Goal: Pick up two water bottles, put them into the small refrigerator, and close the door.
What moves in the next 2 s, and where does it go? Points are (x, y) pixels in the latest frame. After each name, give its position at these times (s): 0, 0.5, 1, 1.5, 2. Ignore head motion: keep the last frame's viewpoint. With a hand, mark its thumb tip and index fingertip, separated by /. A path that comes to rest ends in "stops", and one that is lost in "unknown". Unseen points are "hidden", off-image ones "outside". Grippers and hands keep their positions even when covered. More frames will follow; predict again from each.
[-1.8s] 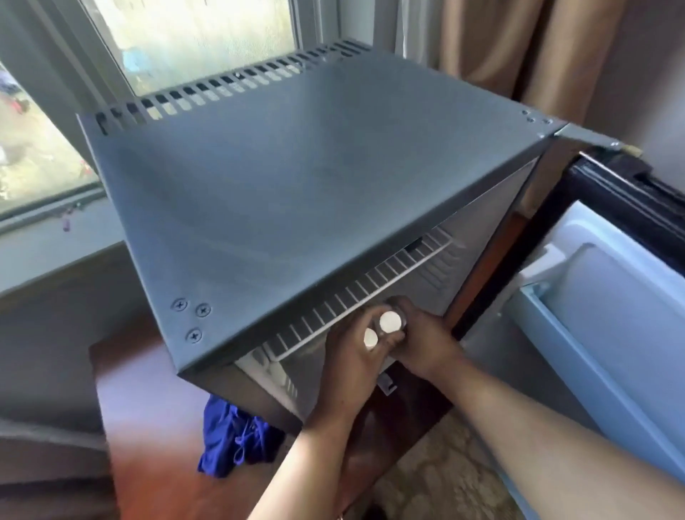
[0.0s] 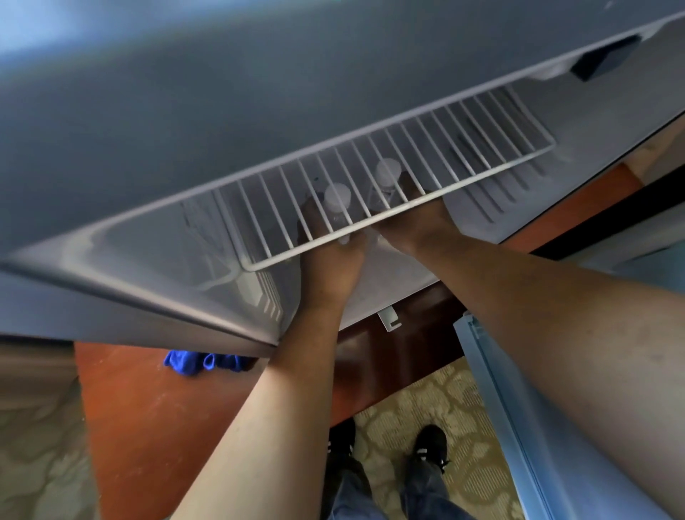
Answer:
black mini fridge door with white lining: (610, 365) (610, 365) (610, 365) (618, 353) (545, 356)
left hand: (354, 231)/(321, 198) (354, 300)/(306, 270) (538, 413)/(544, 373) unknown
right hand: (366, 211)/(381, 179) (406, 249)/(438, 194) outside unknown

